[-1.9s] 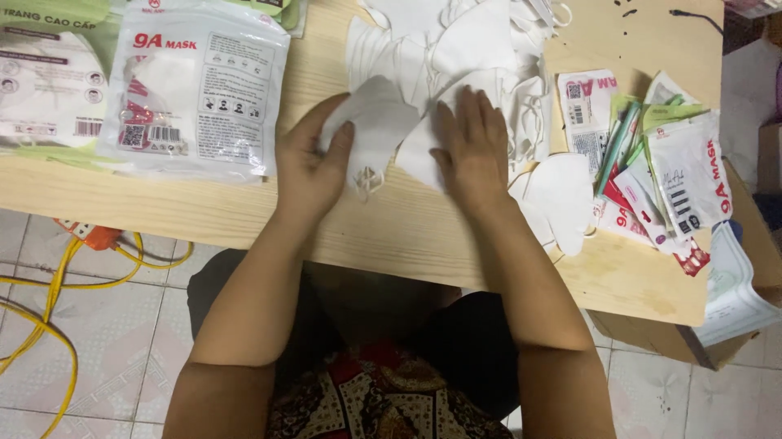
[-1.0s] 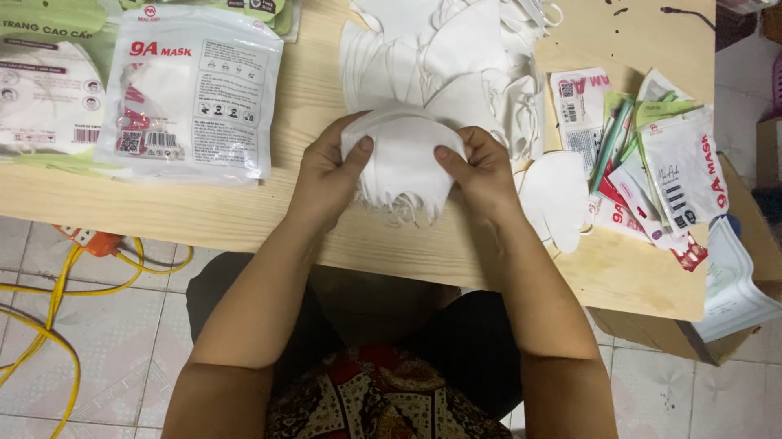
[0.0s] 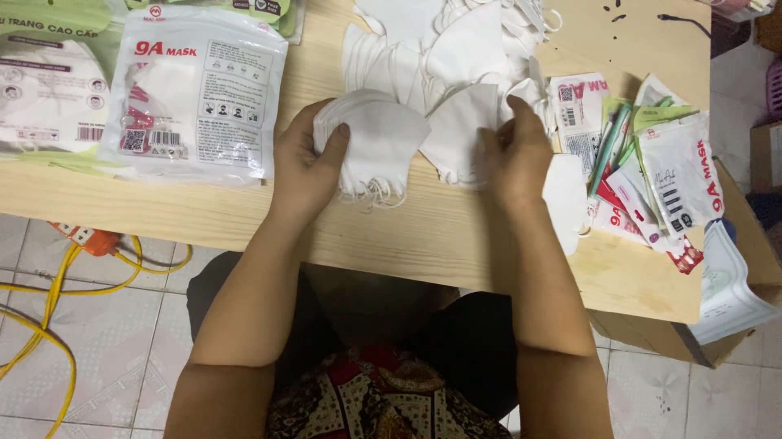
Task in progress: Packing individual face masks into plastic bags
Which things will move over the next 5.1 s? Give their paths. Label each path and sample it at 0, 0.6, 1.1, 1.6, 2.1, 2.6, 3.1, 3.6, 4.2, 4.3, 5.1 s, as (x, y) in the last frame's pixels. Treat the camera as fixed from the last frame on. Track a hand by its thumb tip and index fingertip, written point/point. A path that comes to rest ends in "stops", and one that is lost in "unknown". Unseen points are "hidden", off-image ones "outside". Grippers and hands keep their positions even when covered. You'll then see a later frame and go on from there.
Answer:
thick stack of white face masks: (373, 140) (386, 151) (394, 153) (385, 149) (390, 152) (394, 152) (403, 171) (407, 155) (404, 174) (404, 175) (403, 185)
white folded face mask: (462, 132) (429, 135) hidden hidden hidden hidden hidden hidden hidden hidden hidden
white folded face mask: hidden hidden (469, 123) (463, 134) (436, 138) hidden hidden hidden hidden hidden hidden
left hand: (341, 127)/(341, 102) (360, 134)/(358, 115) (376, 142)/(366, 115) (362, 139)/(352, 109) (366, 133)/(359, 109) (364, 136)/(338, 93) (362, 128)/(369, 120) (339, 124)/(361, 108) (363, 129)/(382, 136) (367, 121)/(383, 129) (399, 171)/(406, 139)
right hand: (484, 132)/(509, 100) (457, 142)/(468, 150) (418, 157)/(427, 161) (472, 134)/(501, 105) (464, 140)/(471, 141) (441, 149)/(450, 160) (410, 193)/(420, 176) (398, 191)/(420, 146) (411, 188)/(419, 166) (416, 181)/(419, 167) (438, 185)/(457, 115)

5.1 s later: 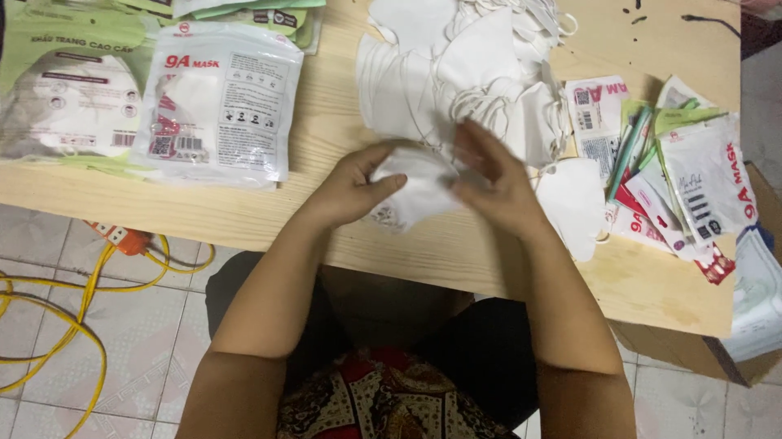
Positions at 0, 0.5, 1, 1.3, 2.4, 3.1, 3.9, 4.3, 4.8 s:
thick stack of white face masks: (413, 189) (410, 176) (396, 195) (398, 197) (398, 199) stops
left hand: (409, 175)/(416, 144) (377, 131)/(382, 117) (370, 125)/(388, 130) (374, 127)/(393, 139) (387, 128)/(414, 134) (386, 126)/(402, 135) (389, 124)/(403, 132) (388, 127)/(407, 138) (385, 131)/(406, 142)
right hand: (447, 188)/(467, 119) (408, 187)/(417, 165) (422, 206)/(418, 181) (420, 208)/(418, 180) (426, 206)/(420, 177) (414, 217)/(416, 182) (414, 219)/(421, 166) (428, 202)/(421, 171) (423, 208)/(423, 163)

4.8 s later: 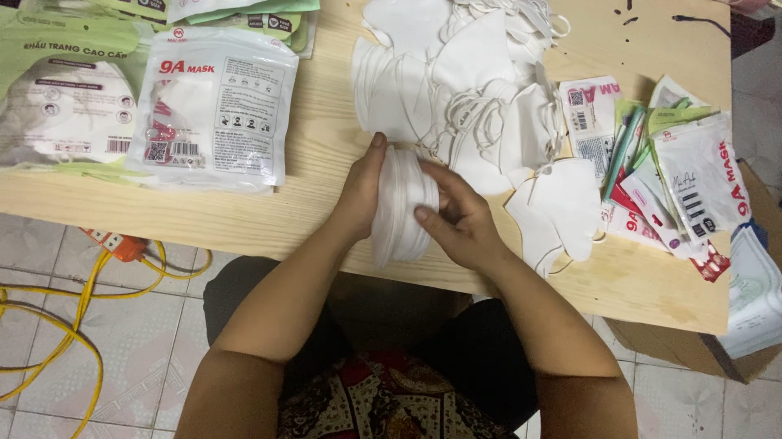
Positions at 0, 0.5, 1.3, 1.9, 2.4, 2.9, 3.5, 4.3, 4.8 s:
thick stack of white face masks: (402, 204) (403, 205) (400, 204) (400, 203) (403, 204) (404, 203) (403, 203) (499, 107) (419, 151)
white folded face mask: hidden hidden hidden hidden hidden hidden hidden (416, 175) (428, 186)
left hand: (383, 134)/(403, 145) (385, 133)/(408, 143) (390, 121)/(406, 136) (391, 126)/(413, 138) (389, 127)/(402, 137) (391, 129)/(410, 138) (392, 128)/(407, 140) (385, 125)/(360, 108) (421, 175)/(409, 149)
right hand: (422, 210)/(421, 165) (424, 207)/(423, 164) (432, 201)/(425, 165) (432, 194)/(420, 159) (424, 200)/(427, 151) (417, 202)/(415, 168) (421, 199)/(413, 162) (514, 138)/(533, 114) (437, 189)/(458, 144)

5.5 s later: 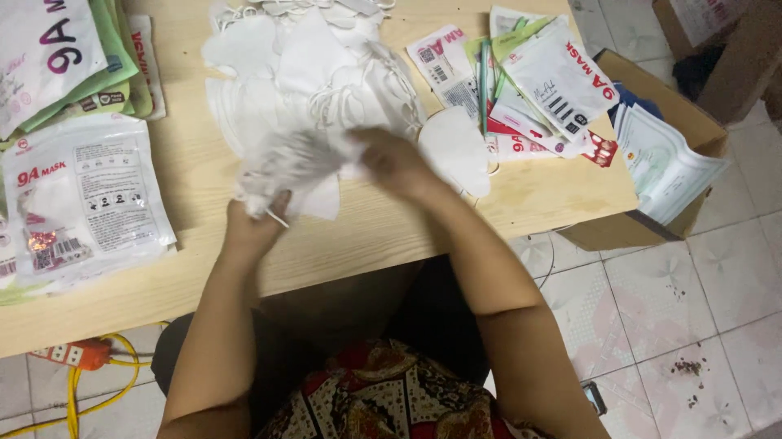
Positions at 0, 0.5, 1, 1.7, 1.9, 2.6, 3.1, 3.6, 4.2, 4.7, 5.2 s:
thick stack of white face masks: (287, 171) (222, 162) (214, 160) (170, 170) (150, 174) (314, 229) (381, 144) (371, 159) (318, 207) (316, 220) (313, 209)
white 9A MASK plastic bag: (560, 79) (560, 79) (564, 94) (427, 65) (323, 156) (245, 186) (262, 192) (262, 213) (247, 218) (262, 206) (302, 208)
left hand: (289, 199)/(282, 184) (246, 187)/(245, 166) (240, 184)/(237, 160) (217, 190)/(213, 176) (200, 192)/(200, 184) (324, 245)/(330, 228) (337, 156)/(276, 131) (316, 210)/(307, 195) (281, 207)/(283, 192) (310, 215)/(301, 193) (382, 247)/(368, 213)
right hand: (365, 158)/(346, 130) (505, 81)/(541, 49) (502, 91)/(514, 65) (523, 101)/(536, 90) (390, 177)/(404, 179) (340, 241)/(326, 208) (398, 151)/(403, 115) (382, 166)/(385, 129) (336, 223)/(330, 190) (316, 225)/(315, 208) (329, 197)/(330, 181)

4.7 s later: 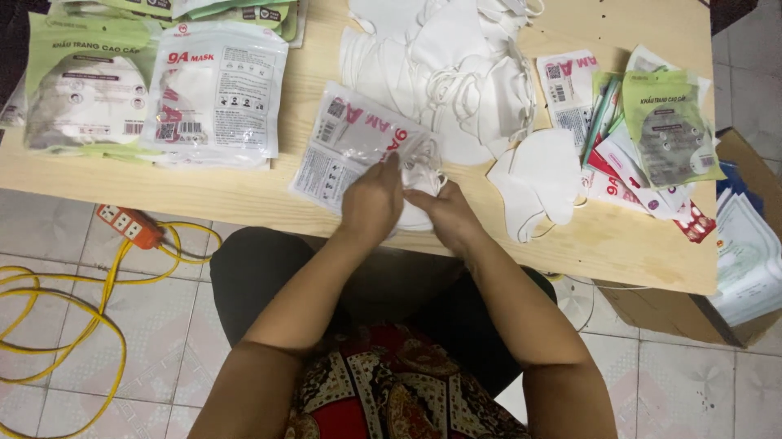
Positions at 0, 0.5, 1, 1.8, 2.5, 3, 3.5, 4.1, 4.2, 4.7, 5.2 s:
thick stack of white face masks: (413, 180) (416, 169) (389, 189) (144, 124) (63, 76) (87, 76) stops
white 9A MASK plastic bag: (364, 152) (408, 164) (386, 194) (151, 123) (76, 82) (94, 77) stops
thin stack of white face masks: hidden hidden hidden hidden (503, 88) (506, 93) (391, 122) (404, 151) (407, 152) (408, 146) (395, 154)
left hand: (396, 178)/(396, 156) (460, 229)/(460, 192) (371, 192)/(367, 178) (133, 160)/(126, 149) (108, 137)/(96, 77) (388, 167)/(403, 136) (377, 127)/(374, 109) (392, 129)/(391, 110) (396, 133)/(398, 116) (382, 126)/(384, 109) (404, 150)/(366, 96)
right hand: (400, 188)/(402, 174) (421, 167)/(427, 153) (465, 145)/(473, 133) (456, 169)/(453, 157) (504, 147)/(504, 136) (523, 105)/(531, 93) (478, 126)/(479, 116) (423, 151)/(434, 132) (428, 145)/(440, 131) (432, 145)/(444, 137) (404, 165)/(400, 157)

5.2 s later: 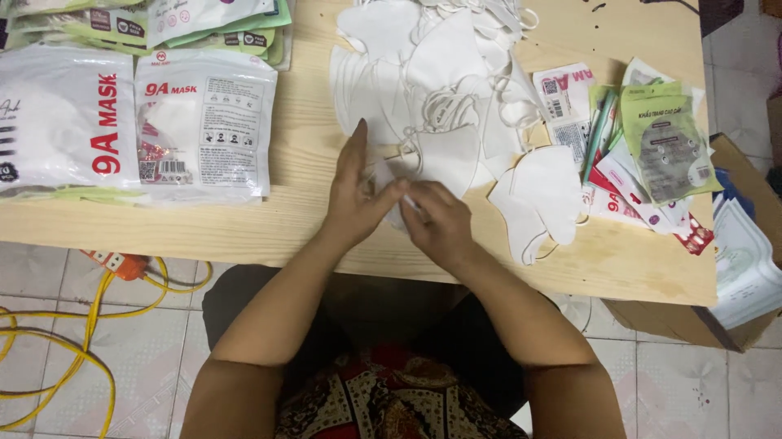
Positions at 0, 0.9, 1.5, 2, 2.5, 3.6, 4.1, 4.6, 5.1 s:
white folded face mask: (398, 210) (398, 210) (398, 210) (398, 210) (398, 210) (417, 226) (419, 229) (402, 190) (358, 149)
thin stack of white face masks: (396, 189) (359, 156) (418, 223) (427, 230) (384, 165) (415, 225) (417, 228) (399, 191) (355, 150)
white folded face mask: hidden hidden hidden hidden hidden hidden (521, 100) (520, 101) (457, 148)
left hand: (405, 183)/(362, 127) (316, 137)/(323, 115) (392, 187)/(412, 182) (407, 200)/(428, 187) (352, 153)/(361, 144) (392, 189)/(409, 184) (402, 198)/(419, 189) (370, 166)/(379, 161) (310, 134)/(319, 121)
right hand: (404, 198)/(401, 191) (453, 195)/(440, 179) (428, 204)/(424, 201) (422, 203)/(423, 206) (439, 169)/(442, 166) (420, 200)/(414, 196) (415, 199)/(415, 206) (512, 139)/(509, 111) (450, 200)/(438, 191)

